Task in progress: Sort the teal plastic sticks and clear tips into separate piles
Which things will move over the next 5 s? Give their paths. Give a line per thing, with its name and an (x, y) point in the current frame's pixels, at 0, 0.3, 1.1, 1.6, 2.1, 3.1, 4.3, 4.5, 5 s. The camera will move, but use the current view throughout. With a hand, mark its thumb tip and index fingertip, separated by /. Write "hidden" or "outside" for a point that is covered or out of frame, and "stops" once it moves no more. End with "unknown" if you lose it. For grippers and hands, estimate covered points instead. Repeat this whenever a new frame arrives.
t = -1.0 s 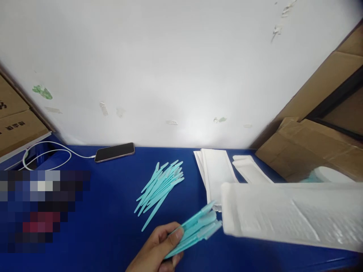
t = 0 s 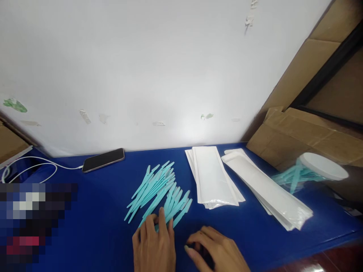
white bubble mailer: (213, 176) (213, 176) (213, 176) (211, 174) (243, 166) (193, 194) (154, 167) (155, 165) (169, 149)
pile of teal plastic sticks: (151, 189) (158, 182) (156, 179) (156, 179) (128, 212) stops
bunch of teal plastic sticks: (172, 209) (168, 215) (166, 204) (166, 204) (166, 204) hidden hidden hidden hidden
left hand: (168, 224)/(164, 210) (159, 195)/(158, 175) (155, 190)/(157, 173) (153, 188)/(156, 172) (147, 187)/(150, 170) (145, 177)/(152, 171) (133, 172)/(148, 169) (134, 171)/(150, 170) (142, 174)/(162, 193)
right hand: (189, 245)/(183, 246) (174, 233)/(173, 231) (195, 218)/(193, 204) (219, 202)/(215, 186) (278, 184)/(267, 181) (224, 180)/(220, 178) (118, 188)/(139, 126) (130, 173)/(147, 126) (157, 138)/(172, 106)

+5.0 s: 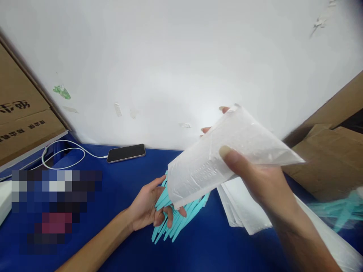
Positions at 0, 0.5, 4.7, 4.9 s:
white bubble mailer: (218, 157) (235, 149) (327, 224) (327, 224)
left hand: (169, 175)/(188, 199) (171, 180)/(183, 216) (167, 176)/(160, 164) (162, 172)/(155, 161)
right hand: (223, 146)/(231, 110) (250, 125)/(245, 102) (224, 170)/(222, 175) (226, 166)/(224, 175)

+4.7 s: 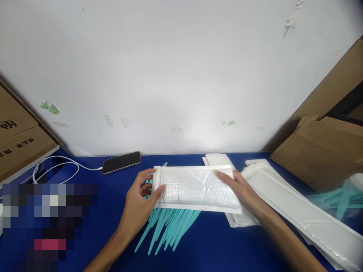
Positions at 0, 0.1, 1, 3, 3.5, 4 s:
white bubble mailer: (196, 188) (195, 185) (203, 176) hidden hidden (302, 207)
bunch of teal plastic sticks: hidden hidden (157, 202) (169, 193) (164, 186) (166, 190)
left hand: (162, 183)/(154, 171) (156, 180)/(149, 169) (158, 190)/(162, 182) (170, 200)/(167, 211) (159, 193)/(158, 199) (158, 203)/(156, 189)

